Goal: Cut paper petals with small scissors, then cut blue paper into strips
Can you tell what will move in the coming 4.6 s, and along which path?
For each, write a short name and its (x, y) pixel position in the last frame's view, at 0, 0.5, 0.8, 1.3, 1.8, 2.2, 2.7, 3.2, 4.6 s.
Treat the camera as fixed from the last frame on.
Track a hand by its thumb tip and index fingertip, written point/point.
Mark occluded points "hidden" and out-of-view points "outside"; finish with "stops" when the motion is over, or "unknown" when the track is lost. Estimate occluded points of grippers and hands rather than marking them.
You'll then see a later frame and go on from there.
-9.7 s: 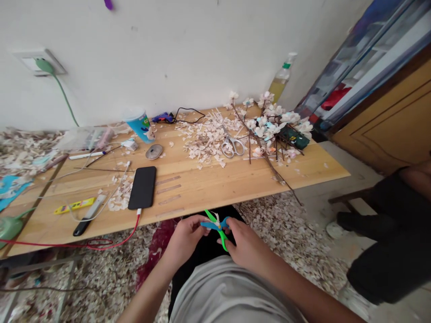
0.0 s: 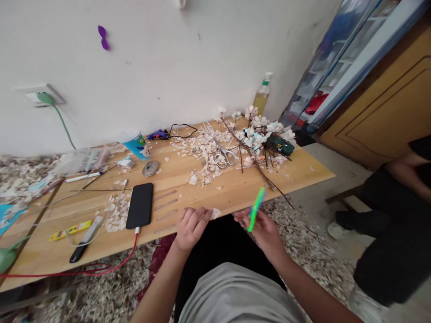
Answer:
small green and blue scissors: (256, 210) (216, 205) (199, 207) (202, 189) (199, 190) (200, 189) (199, 187) (195, 196) (195, 199)
pale pink paper petal: (215, 214) (206, 214) (191, 214) (184, 198) (190, 194) (194, 194) (193, 195) (187, 197) (186, 199)
left hand: (205, 217)/(213, 211) (197, 217)/(197, 208) (192, 216)/(193, 214) (184, 198)/(183, 196) (190, 195)/(188, 192) (195, 197)/(192, 192) (191, 196)/(191, 193) (191, 197)/(188, 192) (191, 198)/(187, 194)
right hand: (245, 221)/(244, 215) (207, 215)/(211, 210) (193, 215)/(196, 212) (192, 195)/(197, 193) (193, 197)/(196, 192) (197, 196)/(199, 195) (197, 195)/(198, 195) (199, 201)/(197, 195) (199, 201)/(196, 196)

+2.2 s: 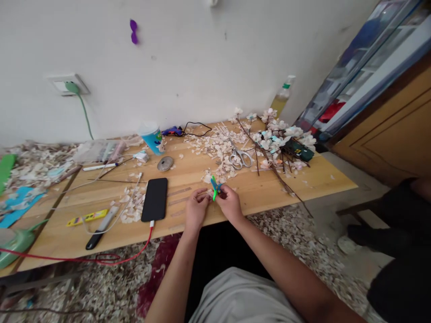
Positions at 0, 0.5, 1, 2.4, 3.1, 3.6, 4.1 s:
small green and blue scissors: (215, 188) (215, 185) (211, 194) (210, 196) (217, 190) (212, 194) (219, 197)
pale pink paper petal: (209, 192) (209, 193) (203, 194) (201, 196) (210, 195) (203, 187) (210, 190)
right hand: (212, 194)/(214, 193) (213, 192)/(213, 193) (214, 199)/(213, 193) (214, 199)/(212, 194) (212, 193)/(214, 191) (212, 207)/(214, 199) (219, 210)/(221, 206)

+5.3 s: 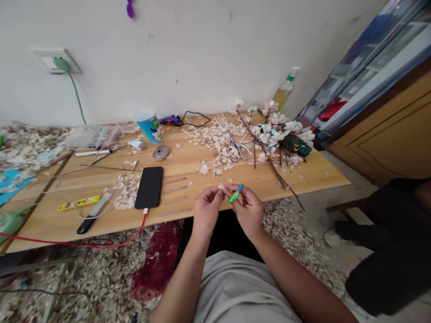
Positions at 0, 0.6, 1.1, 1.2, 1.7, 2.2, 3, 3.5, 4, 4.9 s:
small green and blue scissors: (236, 193) (238, 192) (228, 201) (227, 203) (224, 212) (220, 216) (224, 210) (233, 195) (226, 179) (230, 189)
left hand: (224, 191)/(226, 192) (219, 187)/(222, 191) (226, 191)/(231, 196) (225, 191)/(232, 196) (222, 189)/(229, 194) (220, 187)/(226, 193) (221, 191)/(226, 192) (222, 193)/(217, 199) (226, 197)/(220, 195) (222, 189)/(219, 191)
right hand: (229, 196)/(229, 189) (230, 195)/(231, 189) (228, 199)/(227, 191) (228, 200)/(226, 191) (228, 205)/(222, 203) (224, 208)/(219, 205) (226, 205)/(222, 198) (226, 197)/(227, 191) (222, 189)/(223, 184) (224, 194)/(225, 191)

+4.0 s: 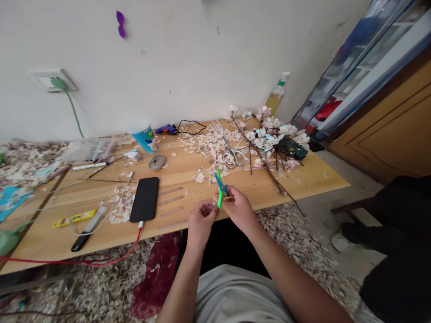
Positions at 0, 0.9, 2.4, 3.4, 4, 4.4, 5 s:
small green and blue scissors: (221, 188) (225, 200) (216, 209) (222, 218) (222, 217) stops
pale pink paper petal: (215, 204) (212, 198) (202, 202) (212, 209) stops
left hand: (221, 208)/(215, 205) (215, 200)/(213, 202) (201, 200)/(202, 200) (212, 207)/(209, 206) (215, 209)/(210, 204) stops
right hand: (216, 199)/(218, 194) (219, 205)/(220, 201) (220, 216)/(216, 216) (218, 232)/(223, 221) (219, 227)/(224, 225) stops

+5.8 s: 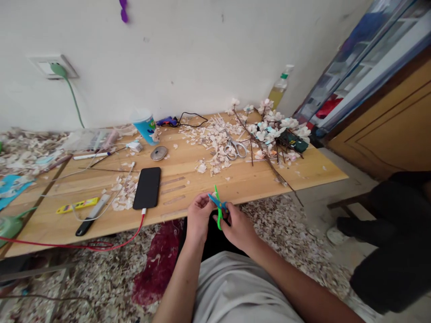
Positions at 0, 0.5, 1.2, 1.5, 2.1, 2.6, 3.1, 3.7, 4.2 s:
left hand: (217, 199)/(214, 195) (216, 196)/(215, 195) (214, 194)/(213, 196) (210, 194)/(212, 197) (215, 197)/(214, 199) (215, 196)/(216, 200) (212, 196)/(211, 197) stops
right hand: (218, 218)/(223, 215) (222, 213)/(224, 213) (221, 213)/(224, 211) (220, 215)/(224, 213) (226, 213)/(226, 213) (220, 220)/(222, 216) (224, 213)/(225, 214) stops

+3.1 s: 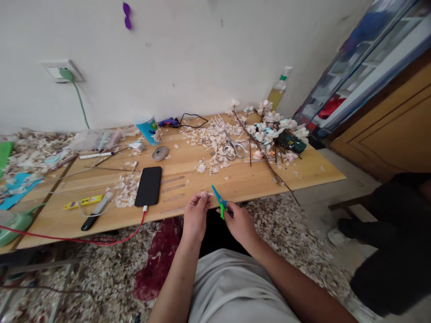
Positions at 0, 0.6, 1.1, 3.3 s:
small green and blue scissors: (220, 202) (215, 201) (217, 202) (191, 178)
right hand: (221, 210)/(222, 212) (216, 212)/(220, 209) (219, 210)/(220, 208) (202, 180)/(198, 175)

